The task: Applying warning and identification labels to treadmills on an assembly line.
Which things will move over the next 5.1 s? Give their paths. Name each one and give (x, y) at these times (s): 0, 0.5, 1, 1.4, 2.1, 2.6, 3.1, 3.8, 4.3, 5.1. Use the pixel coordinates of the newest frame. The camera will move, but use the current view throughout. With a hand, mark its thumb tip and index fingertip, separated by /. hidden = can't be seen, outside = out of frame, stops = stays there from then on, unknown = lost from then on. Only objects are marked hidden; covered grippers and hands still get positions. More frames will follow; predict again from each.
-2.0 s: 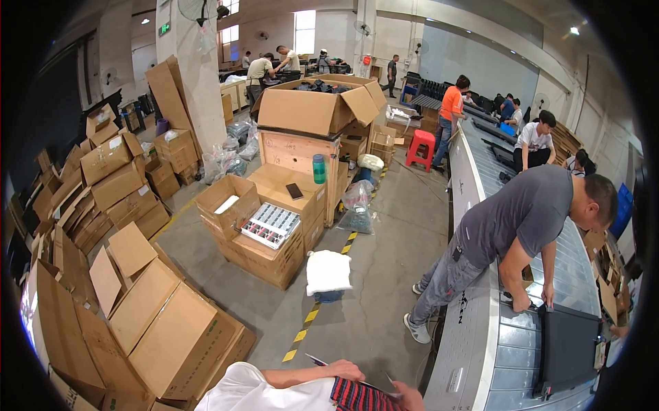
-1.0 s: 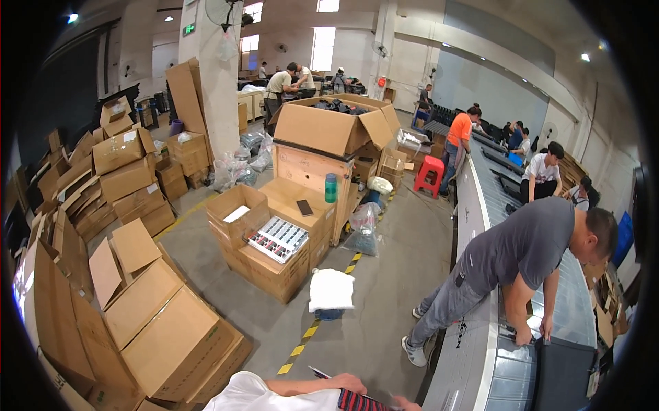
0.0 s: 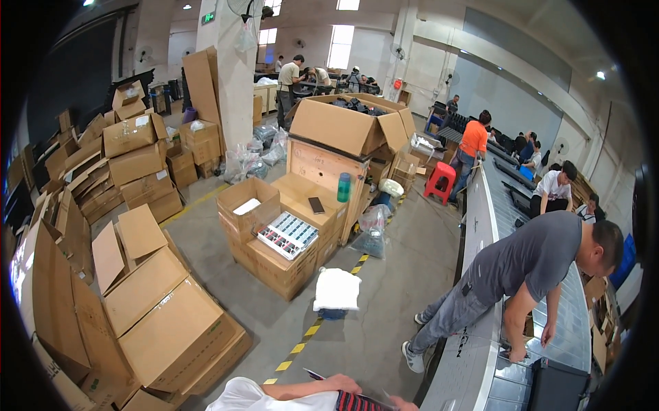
white sheets of warning and QR labels: (340, 385) (341, 386) (342, 388) (351, 393) outside outside (495, 400) outside outside outside
red and black warning label: hidden (386, 396) (387, 398) (389, 405) outside outside outside hidden hidden hidden
left hand: (353, 398)/(352, 395) (349, 398)/(349, 395) (350, 400)/(351, 397) (360, 404)/(359, 402) outside outside (492, 394)/(497, 397) outside outside outside
right hand: (397, 397)/(396, 385) (394, 405)/(393, 393) outside/(392, 402) outside outside/(456, 408) outside outside unknown

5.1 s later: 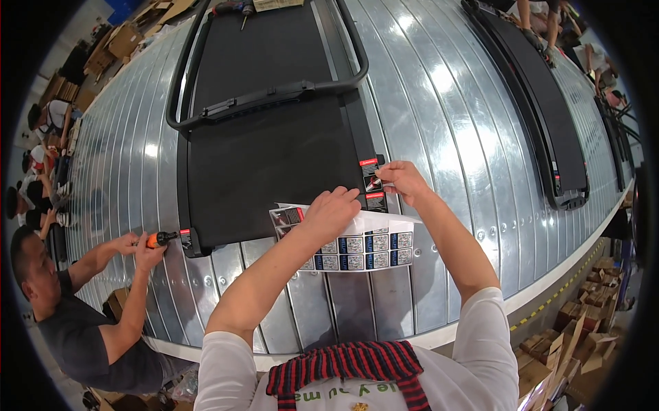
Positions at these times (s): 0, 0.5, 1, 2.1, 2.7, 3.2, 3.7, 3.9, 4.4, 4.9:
white sheets of warning and QR labels: (350, 241) (348, 242) (349, 241) (278, 339) (151, 330) (169, 316) (143, 325) (139, 338) (148, 369) (139, 350)
blue and white QR code label: hidden hidden hidden hidden (115, 280) (147, 267) (138, 309) hidden hidden hidden
red and black warning label: hidden hidden hidden hidden (178, 354) (188, 344) (155, 342) (158, 359) (167, 386) (155, 366)
left hand: (342, 218)/(348, 214) (347, 213)/(351, 210) (350, 212)/(353, 209) (240, 344)/(237, 339) (151, 351)/(148, 332) (163, 328)/(166, 311) (132, 328)/(135, 312) (139, 346)/(142, 330) (145, 371)/(146, 347) (131, 347)/(131, 328)
right hand: (376, 171)/(378, 173) (377, 171)/(379, 173) (377, 171)/(379, 175) (350, 221)/(356, 214) (273, 254)/(272, 244) (184, 317)/(182, 307) (171, 330)/(168, 323) (152, 346)/(142, 340) (150, 371)/(141, 366) (145, 355)/(145, 352)

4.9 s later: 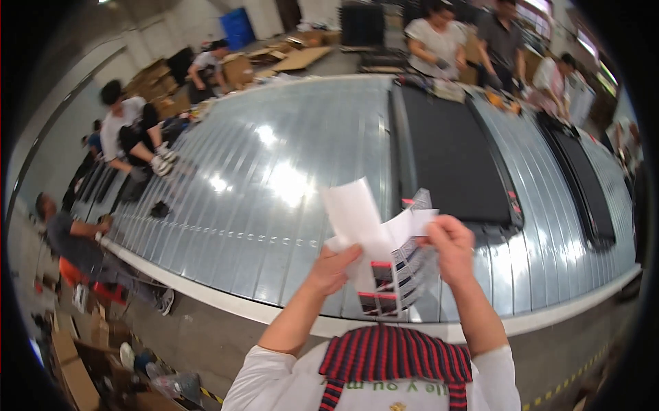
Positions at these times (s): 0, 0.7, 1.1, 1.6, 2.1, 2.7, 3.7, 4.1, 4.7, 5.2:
white sheets of warning and QR labels: (379, 247) (386, 231) (393, 231) (362, 262) (390, 243) (371, 230) stops
blue and white QR code label: hidden (368, 246) (398, 218) (420, 195) (408, 199) stops
left hand: (355, 247)/(361, 232) (386, 242)/(383, 239) (387, 239)/(380, 243) (369, 251)/(369, 250) (393, 226)/(399, 221) (390, 223)/(394, 220) (390, 224)/(394, 221) unknown
right hand: (430, 228)/(424, 230) (383, 239)/(379, 231) (387, 243)/(383, 238) (426, 197)/(427, 200) (414, 199)/(415, 202) stops

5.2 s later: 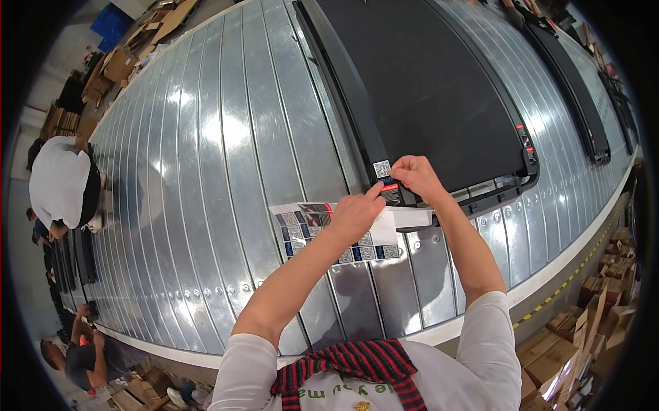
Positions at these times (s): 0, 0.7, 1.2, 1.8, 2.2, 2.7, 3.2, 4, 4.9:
white sheets of warning and QR labels: (338, 234) (338, 239) (337, 255) (319, 257) (329, 230) (329, 229) (328, 230) (331, 221) (301, 253)
left hand: (372, 210)/(374, 206) (367, 216)/(369, 211) (357, 242)/(361, 237) (347, 240)/(354, 233) (360, 217)/(363, 212) (363, 215)/(365, 211) (360, 217)/(362, 213) (369, 208)/(370, 204) (320, 254)/(326, 249)
right hand: (392, 172)/(394, 175) (393, 172)/(393, 172) (392, 171)/(392, 170) (392, 168)/(394, 171) (390, 169)/(392, 173) (391, 169)/(393, 172) (394, 169)/(396, 174) (395, 170)/(396, 173) (393, 172)/(392, 157)

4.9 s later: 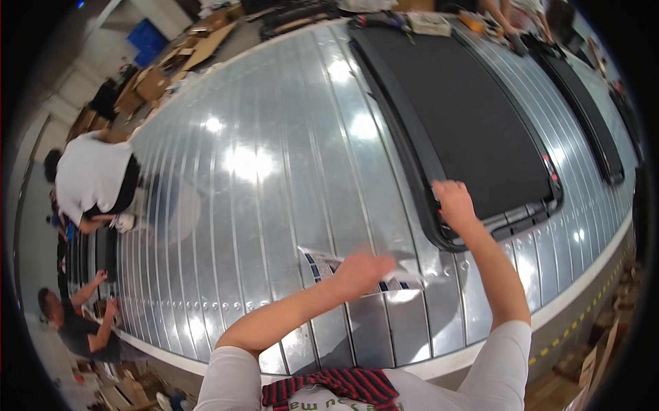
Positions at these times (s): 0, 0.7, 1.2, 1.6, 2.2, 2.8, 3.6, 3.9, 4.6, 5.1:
white sheets of warning and QR labels: (360, 272) (229, 363) (201, 387) (192, 395) (177, 397) (172, 387) (145, 369) (149, 361) (151, 351) (154, 351)
red and black warning label: hidden (241, 379) (214, 398) (203, 405) (188, 401) (185, 394) hidden hidden hidden hidden
left hand: (379, 273)/(386, 268) (213, 371)/(215, 358) (187, 395)/(190, 384) (184, 402)/(186, 393) (172, 402)/(176, 392) (171, 390)/(175, 381) (144, 375)/(150, 366) (150, 368)/(157, 359) (152, 345)/(160, 339) (160, 351)/(166, 344)
right hand: (442, 201)/(441, 186) (346, 268)/(354, 249) (220, 382)/(222, 381) (201, 383)/(198, 377) (177, 394)/(178, 392) (156, 369)/(143, 364) (157, 375)/(156, 370) (161, 368)/(161, 363) (147, 351)/(143, 347) (158, 367)/(150, 368)

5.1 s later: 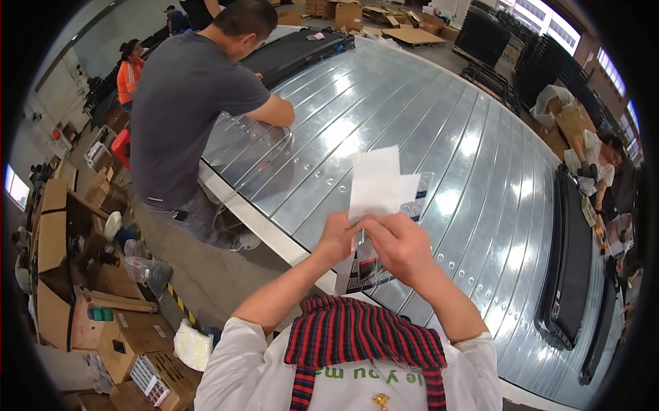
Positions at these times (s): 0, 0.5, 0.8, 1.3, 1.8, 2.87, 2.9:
white sheets of warning and QR labels: (379, 214) (361, 224) (374, 245) (367, 261) (361, 280) (236, 288) (253, 289)
red and black warning label: hidden (462, 176) (413, 196) (408, 210) (374, 248) (333, 266) (326, 271)
left hand: (371, 219)/(372, 219) (345, 227)/(348, 220) (349, 252)/(349, 239) (339, 263)/(340, 256) (341, 283)/(349, 274) (230, 302)/(239, 286) (244, 300)/(253, 286)
right hand: (377, 235)/(371, 227) (425, 223)/(447, 195) (406, 239)/(410, 215) (404, 260)/(414, 221) (393, 279)/(380, 257) (356, 301)/(351, 279) (356, 308)/(350, 287)

